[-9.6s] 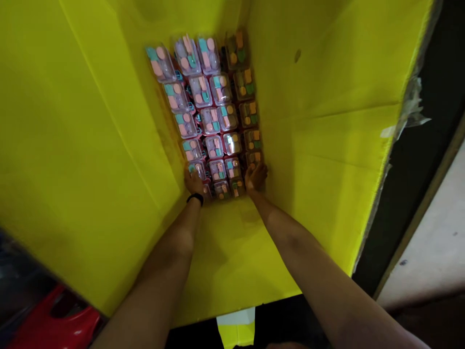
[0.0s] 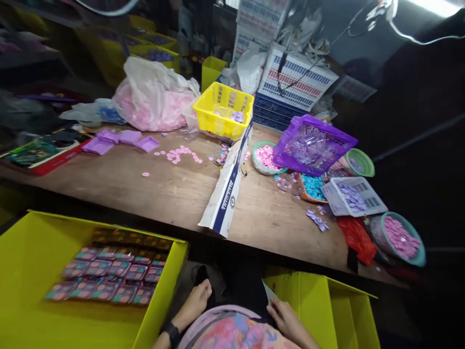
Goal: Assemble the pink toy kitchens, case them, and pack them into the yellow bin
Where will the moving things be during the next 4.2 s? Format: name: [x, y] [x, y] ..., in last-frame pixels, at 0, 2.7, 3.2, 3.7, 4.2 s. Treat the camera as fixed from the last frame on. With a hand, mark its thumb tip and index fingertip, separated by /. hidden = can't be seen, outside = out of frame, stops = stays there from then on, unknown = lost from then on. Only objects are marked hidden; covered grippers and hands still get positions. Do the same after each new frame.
left hand: [208, 291]/[210, 294] [264, 279]/[265, 275] [331, 306]/[337, 306] [327, 314]/[328, 317] [329, 315]/[334, 319]
right hand: [265, 304]/[269, 313] [337, 246]/[323, 234] [377, 322]/[365, 307] [322, 335]/[320, 329] [304, 284]/[306, 285]

